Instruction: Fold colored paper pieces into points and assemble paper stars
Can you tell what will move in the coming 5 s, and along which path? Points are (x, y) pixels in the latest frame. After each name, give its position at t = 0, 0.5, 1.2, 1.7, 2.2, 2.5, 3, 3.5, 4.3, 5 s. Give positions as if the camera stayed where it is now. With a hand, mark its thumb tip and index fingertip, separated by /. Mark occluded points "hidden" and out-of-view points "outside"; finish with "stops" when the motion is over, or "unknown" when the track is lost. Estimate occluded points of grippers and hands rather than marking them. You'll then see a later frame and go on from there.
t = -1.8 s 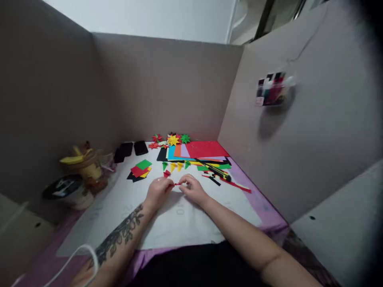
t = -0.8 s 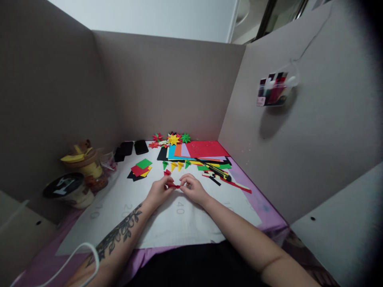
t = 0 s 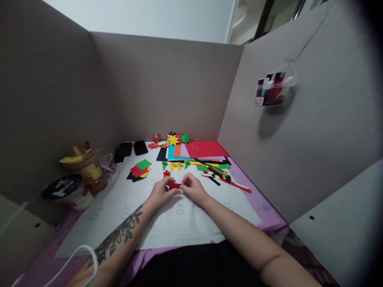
left hand: (177, 189)/(176, 184) (176, 186)/(173, 182) (175, 182)/(170, 178) (176, 185)/(172, 178) (176, 187)/(174, 181) (178, 185)/(175, 183) (175, 183)/(172, 181) (175, 183)/(175, 184) (173, 180)/(177, 182) (178, 190)/(178, 183)

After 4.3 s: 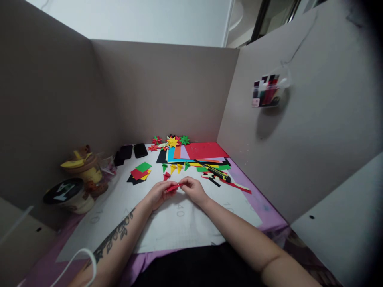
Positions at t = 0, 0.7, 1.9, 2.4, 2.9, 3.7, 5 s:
left hand: (173, 182)/(177, 184) (178, 192)/(178, 185) (179, 190)/(178, 185) (177, 189)/(174, 179) (175, 190)/(172, 178) (177, 190)/(172, 180) (176, 188)/(175, 181)
right hand: (181, 185)/(179, 184) (181, 185)/(180, 184) (180, 189)/(182, 184) (180, 189)/(180, 182) (180, 189)/(181, 181) (180, 188)/(182, 185) (178, 189)/(180, 193)

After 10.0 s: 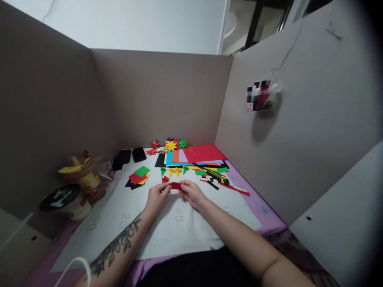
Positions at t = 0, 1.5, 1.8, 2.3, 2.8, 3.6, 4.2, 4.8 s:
red folded paper piece: (175, 186) (177, 193) (178, 195) (177, 193) (176, 193) (176, 190) (172, 188) (177, 197)
left hand: (170, 186)/(172, 186) (176, 193)/(177, 192) (176, 192)/(177, 194) (175, 189)/(176, 193) (175, 190)/(176, 193) (179, 193)/(178, 190) (170, 184)/(169, 189) (174, 187)/(172, 184)

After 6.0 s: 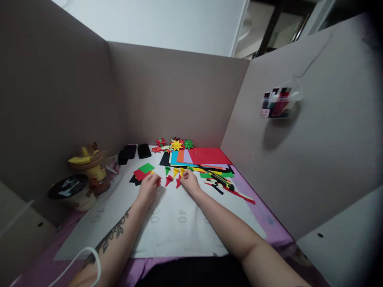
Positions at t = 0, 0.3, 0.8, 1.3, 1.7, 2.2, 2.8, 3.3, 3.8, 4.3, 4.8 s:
black paper square: (138, 183) (138, 183) (138, 183) (138, 183) (138, 183) (138, 182) (160, 179) (170, 188) (171, 187) (169, 182) (170, 180)
black paper square: (133, 180) (133, 180) (133, 180) (133, 180) (133, 180) (133, 180) (133, 180) (135, 176) (142, 180) (142, 184) (142, 184)
left hand: (159, 175)/(159, 179) (160, 176)/(161, 178) (148, 171)/(149, 170) (139, 172)/(143, 171) (143, 178)/(143, 177) (137, 177)/(142, 173) (134, 174)/(137, 171) (140, 181)/(131, 169) (137, 177)/(133, 173) (165, 177)/(163, 175) (168, 180)/(165, 176)
right hand: (182, 179)/(183, 176) (181, 180)/(180, 183) (174, 195)/(173, 195) (174, 193)/(173, 195) (175, 192)/(174, 194) (134, 199)/(138, 188) (167, 179)/(166, 175) (176, 184)/(175, 182) (177, 184)/(176, 182) (181, 187)/(174, 181) (177, 184)/(176, 184)

